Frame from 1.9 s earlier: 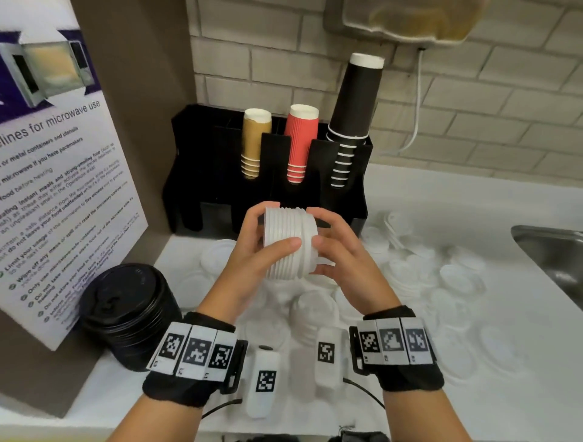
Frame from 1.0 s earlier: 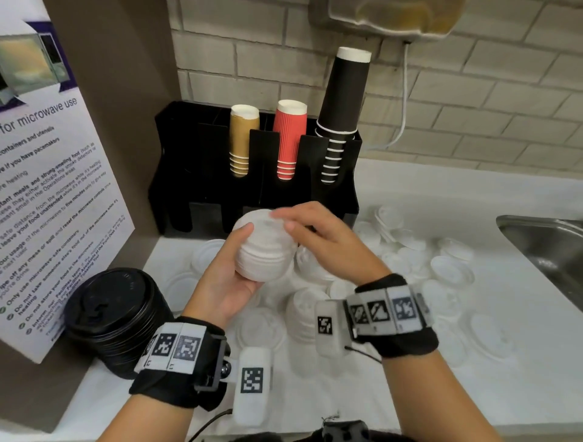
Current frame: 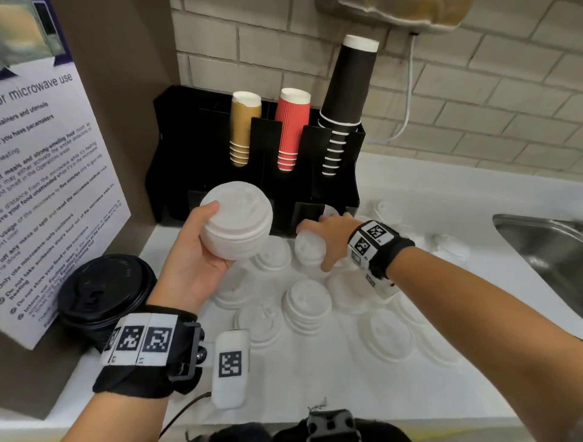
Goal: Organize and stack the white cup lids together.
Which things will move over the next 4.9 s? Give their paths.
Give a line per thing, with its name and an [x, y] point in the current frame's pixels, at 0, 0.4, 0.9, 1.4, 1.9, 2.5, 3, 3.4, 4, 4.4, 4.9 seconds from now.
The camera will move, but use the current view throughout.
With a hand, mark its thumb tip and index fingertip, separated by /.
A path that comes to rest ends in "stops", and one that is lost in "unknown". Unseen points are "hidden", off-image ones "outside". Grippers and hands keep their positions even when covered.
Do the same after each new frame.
tall stack of white lids: [236, 221] [226, 207] [203, 197] [204, 202] [249, 228] [262, 234] [221, 202] [218, 204] [238, 215] [231, 208] [258, 223]
white cup lid: [311, 246] [269, 232] [246, 247] [252, 237] [273, 208] [270, 218] hidden hidden hidden hidden hidden
white cup lid: hidden hidden hidden hidden hidden hidden [252, 252] [256, 252] [269, 267] [259, 272] [307, 208]
left hand: [215, 204]/[228, 194] [203, 189]/[219, 180] [177, 178]/[188, 170] [173, 183]/[189, 175] [254, 233]/[234, 192] [277, 251]/[259, 201] [202, 192]/[201, 174] [210, 210]/[193, 167] [242, 217]/[220, 183] [236, 210]/[211, 174] [266, 234]/[245, 193]
right hand: [321, 271]/[301, 229] [267, 261]/[259, 210] [290, 241]/[282, 223] [251, 247]/[244, 207] [276, 209]/[279, 183] [263, 230]/[266, 207] [251, 246]/[243, 222] [250, 258]/[238, 222] [287, 244]/[293, 218] [267, 290]/[246, 251] [314, 209]/[314, 185]

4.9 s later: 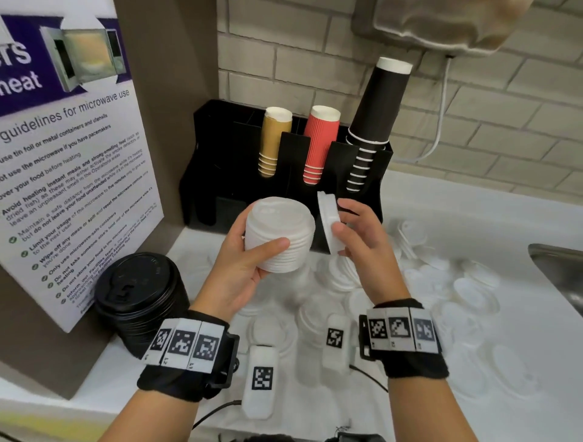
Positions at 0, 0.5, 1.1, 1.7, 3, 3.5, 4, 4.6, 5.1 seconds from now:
tall stack of white lids: [280, 234] [306, 251] [278, 232] [269, 231] [296, 250] [281, 241] [270, 234] [281, 238] [289, 246]
white cup lid: [329, 222] [319, 237] hidden hidden hidden hidden hidden hidden hidden
white cup lid: hidden hidden [386, 246] [350, 241] [307, 231] hidden hidden hidden hidden
white cup lid: [349, 269] [349, 269] [349, 269] [349, 269] [349, 269] [349, 269] [351, 264] [358, 225] [325, 230]
left hand: [286, 245]/[270, 204] [322, 274]/[306, 219] [278, 233]/[265, 203] [268, 236]/[255, 201] [300, 264]/[293, 216] [280, 250]/[270, 209] [266, 244]/[256, 204] [275, 250]/[269, 205] [297, 264]/[287, 208]
right hand: [335, 225]/[337, 201] [313, 244]/[315, 225] [382, 218]/[374, 215] [349, 267]/[343, 220] [306, 243]/[301, 210] [356, 215]/[350, 211] [343, 278]/[352, 246] [346, 253]/[360, 203] [317, 257]/[321, 190]

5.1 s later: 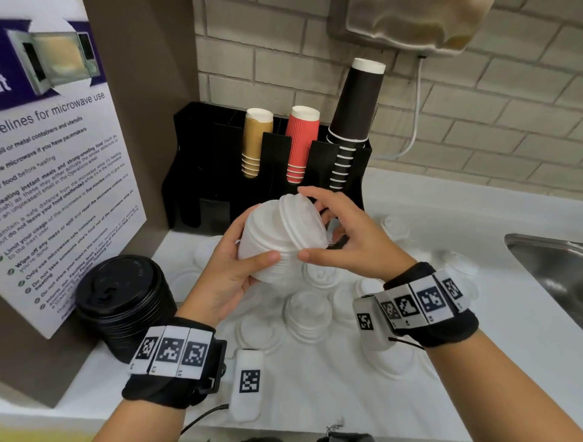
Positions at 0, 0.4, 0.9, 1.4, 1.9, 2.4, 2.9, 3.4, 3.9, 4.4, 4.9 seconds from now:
tall stack of white lids: [271, 242] [280, 249] [246, 231] [238, 220] [239, 219] [240, 218] [236, 216] [232, 226] [264, 238] [307, 257] [316, 262]
white cup lid: [302, 223] [291, 228] hidden hidden hidden hidden hidden hidden hidden hidden hidden
short stack of small white lids: [308, 313] [308, 313] [307, 311] [321, 264] [268, 293] [272, 294] stops
small white cup lid: hidden hidden hidden hidden [324, 264] [312, 269] [351, 245] [279, 254] hidden hidden hidden
white cup lid: hidden hidden hidden hidden hidden hidden [322, 266] [313, 267] [321, 229] [321, 237] [327, 242]
left hand: [278, 259]/[269, 206] [283, 269]/[277, 213] [245, 244]/[232, 203] [238, 235]/[226, 190] [240, 235]/[227, 190] [239, 233]/[227, 190] [236, 230]/[223, 187] [229, 237]/[221, 197] [260, 248]/[252, 207] [309, 267]/[297, 227] [316, 272]/[308, 230]
right hand: [299, 252]/[301, 187] [291, 259]/[277, 201] [302, 294]/[292, 263] [316, 294]/[305, 248] [262, 312]/[258, 263] [314, 293]/[308, 252] [349, 259]/[347, 235] [314, 280]/[311, 247] [319, 239]/[320, 205] [324, 247]/[325, 225] [327, 252]/[325, 236]

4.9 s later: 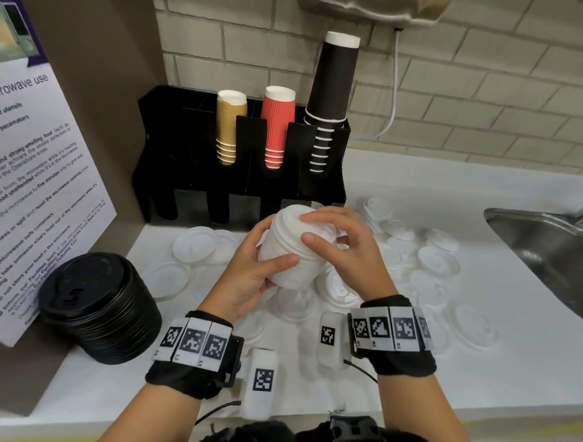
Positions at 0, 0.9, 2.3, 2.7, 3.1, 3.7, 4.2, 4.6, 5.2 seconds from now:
tall stack of white lids: [295, 248] [257, 224] [258, 223] [266, 229] [268, 235] [274, 240] [267, 237] [260, 221] [272, 225]
white cup lid: hidden [337, 286] [350, 300] [346, 298] [337, 231] [283, 214] [271, 214] hidden hidden
white cup lid: [372, 333] [372, 333] [372, 333] [372, 333] [372, 333] [372, 333] [372, 333] [372, 333] [357, 327]
left hand: [295, 258]/[286, 216] [252, 240]/[244, 195] [251, 227]/[242, 194] [259, 233]/[252, 202] [265, 237]/[255, 209] [268, 247]/[260, 211] [262, 246]/[255, 208] [253, 226]/[245, 196] [252, 216]/[265, 197]
right hand: [304, 237]/[303, 220] [357, 311]/[329, 266] [333, 265]/[330, 224] [355, 321]/[338, 280] [339, 247]/[330, 213] [284, 222]/[274, 186] [272, 226]/[266, 178] [355, 334]/[348, 292] [362, 352]/[346, 303]

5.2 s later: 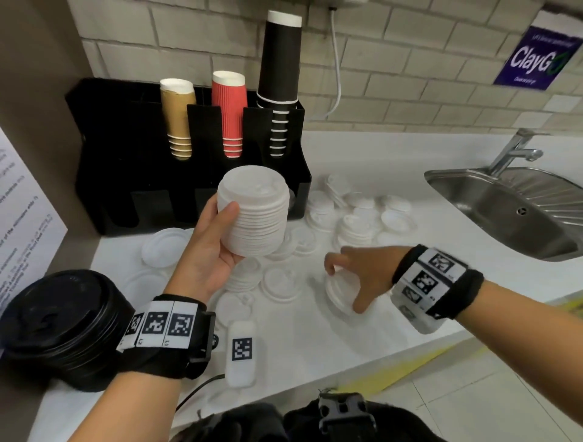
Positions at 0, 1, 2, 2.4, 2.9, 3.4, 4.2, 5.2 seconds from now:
tall stack of white lids: [253, 211] [300, 225] [343, 278] [333, 279] stops
white cup lid: [345, 293] [309, 197] hidden hidden hidden hidden hidden hidden
white cup lid: hidden hidden hidden hidden [379, 262] [369, 228] [378, 239] [331, 259]
left hand: [238, 202]/[240, 185] [306, 237]/[286, 200] [327, 243]/[338, 265] [323, 233]/[339, 249] [287, 224]/[295, 225] [270, 222]/[280, 222] [332, 297]/[313, 237] [335, 298]/[313, 243]
right hand: [354, 313]/[331, 273] [305, 204]/[303, 185] [346, 289]/[336, 236] [327, 296]/[320, 239] [376, 260]/[377, 231] [363, 246]/[360, 214] [371, 253]/[370, 224] [359, 227]/[356, 219]

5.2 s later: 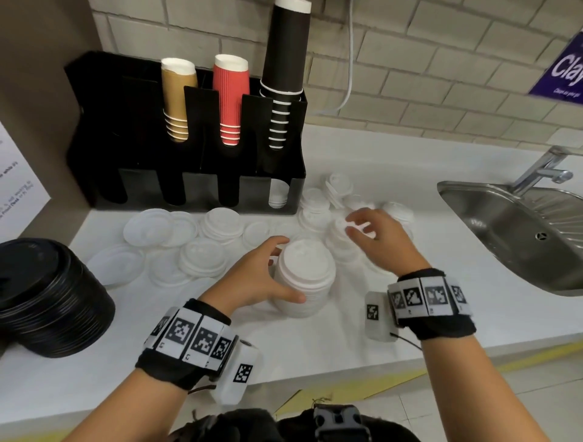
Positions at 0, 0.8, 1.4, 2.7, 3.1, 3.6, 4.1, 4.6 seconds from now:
white cup lid: hidden [344, 270] [340, 270] [307, 251] hidden hidden hidden hidden
white cup lid: hidden hidden hidden [391, 260] [379, 252] [362, 270] [347, 280] [363, 237]
left hand: [303, 300]/[292, 241] [310, 292]/[299, 236] [309, 289]/[293, 234] [310, 291]/[296, 240] [311, 290]/[293, 233] [314, 285]/[295, 236] [314, 285]/[293, 229] [315, 282]/[294, 229]
right hand: [342, 231]/[341, 221] [331, 277]/[349, 267] [331, 290]/[324, 250] [305, 264]/[312, 229] [359, 263]/[377, 256] [355, 282]/[360, 260] [345, 298]/[342, 262] [357, 250]/[366, 214]

